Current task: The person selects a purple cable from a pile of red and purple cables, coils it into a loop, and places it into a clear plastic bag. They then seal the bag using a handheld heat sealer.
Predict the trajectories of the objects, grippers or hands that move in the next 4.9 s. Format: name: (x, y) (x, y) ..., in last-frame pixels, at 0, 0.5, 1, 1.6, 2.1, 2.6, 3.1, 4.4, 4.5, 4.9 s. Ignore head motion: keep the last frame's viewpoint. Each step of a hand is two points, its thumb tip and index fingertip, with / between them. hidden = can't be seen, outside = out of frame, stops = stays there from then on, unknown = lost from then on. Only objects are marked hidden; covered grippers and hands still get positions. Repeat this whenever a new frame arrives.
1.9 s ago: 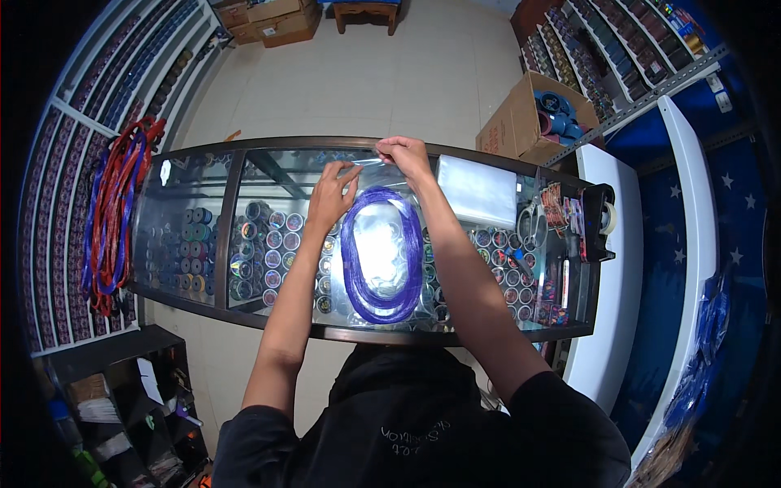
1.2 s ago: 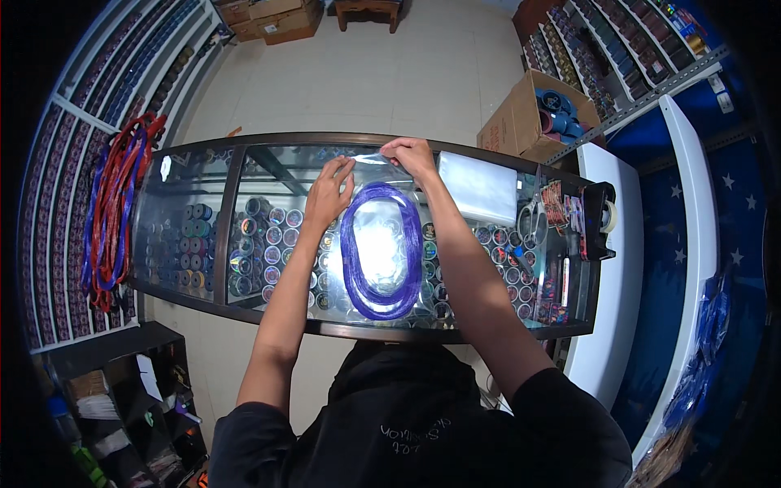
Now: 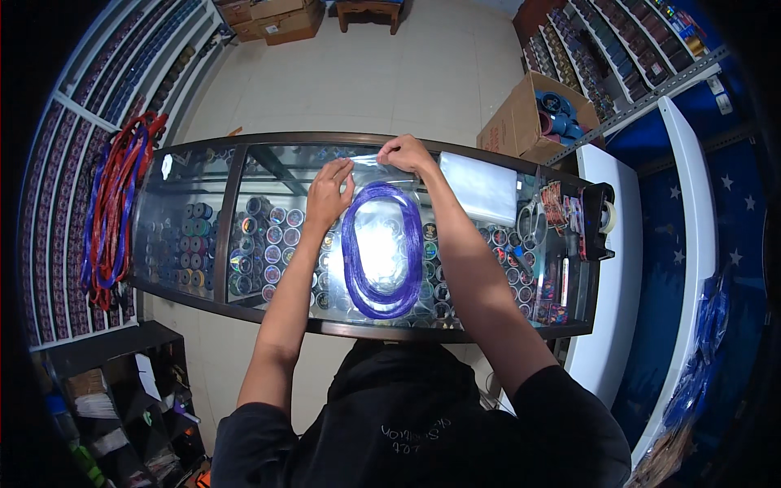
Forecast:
left hand: (350, 177)/(352, 163) (350, 176)/(352, 164) (350, 176)/(352, 164) (349, 176)/(351, 163) (349, 176)/(352, 164) (349, 177)/(352, 164) (345, 174)/(346, 162) (340, 148)/(343, 148) stops
right hand: (380, 161)/(379, 159) (378, 162)/(378, 157) (378, 161)/(377, 156) (378, 160)/(378, 154) (374, 159)/(391, 144) (380, 160)/(393, 148) (395, 159)/(403, 145) (412, 142)/(411, 134) (412, 145)/(411, 134) (413, 138)/(412, 132)

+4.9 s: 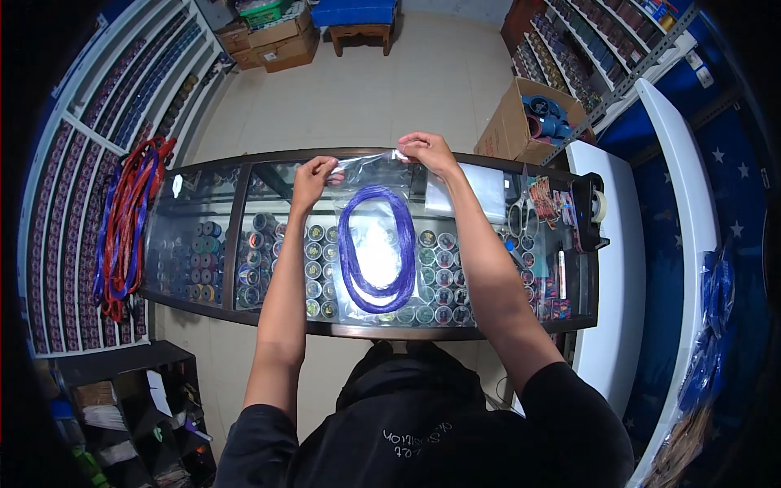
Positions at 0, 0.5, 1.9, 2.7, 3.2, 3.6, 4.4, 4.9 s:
left hand: (332, 161)/(338, 164) (334, 165)/(338, 162) (331, 167)/(332, 160) (331, 164)/(334, 157) (332, 158)/(336, 154) (349, 170)/(347, 158) (358, 189)/(353, 168) (358, 190)/(357, 169)
right hand: (402, 148)/(401, 144) (401, 151)/(399, 145) (402, 150)/(401, 141) (392, 151)/(394, 142) (390, 151)/(392, 141) (386, 149)/(384, 143) (384, 170)/(383, 166) (376, 166)/(373, 160)

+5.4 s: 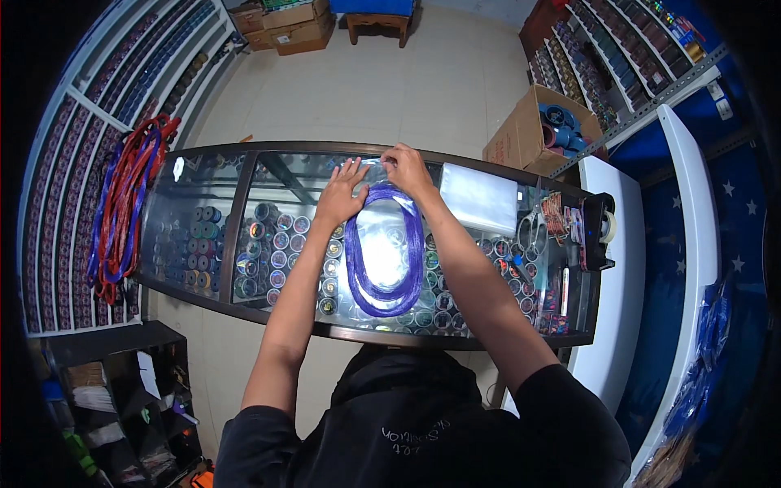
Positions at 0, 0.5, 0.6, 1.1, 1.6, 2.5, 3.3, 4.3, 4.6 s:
clear plastic bag with coiled purple cable: (384, 242) (384, 242) (384, 243) (384, 242) (382, 240) (380, 239) (385, 268) stops
left hand: (367, 187)/(368, 165) (366, 188)/(367, 166) (366, 188)/(366, 166) (356, 163)/(353, 158) (354, 157)/(351, 159) (341, 162)/(334, 156) (354, 194)/(344, 183) (355, 180)/(358, 180) (352, 178)/(354, 182)
right hand: (387, 165)/(386, 161) (404, 163)/(398, 158) (409, 164)/(404, 159) (407, 155)/(411, 150) (409, 150)/(412, 148) (403, 164)/(415, 147) (409, 212)/(419, 194) (427, 177)/(437, 170) (427, 184)/(435, 171)

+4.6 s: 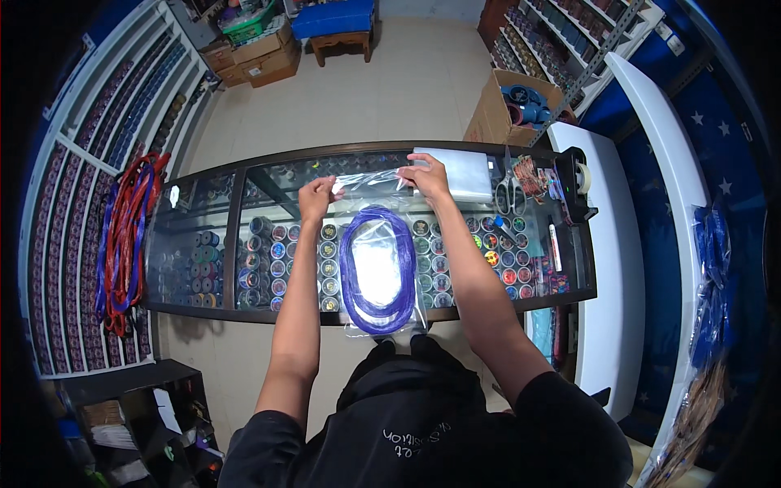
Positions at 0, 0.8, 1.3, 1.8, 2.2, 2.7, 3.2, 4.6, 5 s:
clear plastic bag with coiled purple cable: (378, 257) (377, 259) (377, 258) (379, 258) (379, 259) (378, 257) (377, 257) (363, 253) (362, 253)
right hand: (402, 171)/(408, 158) (391, 177)/(395, 165) (393, 173)/(395, 163) (384, 174)/(384, 163) (375, 176)/(377, 166) (393, 177)/(392, 166) (402, 174)/(403, 164) (590, 201)/(589, 205) (588, 200)/(590, 203)

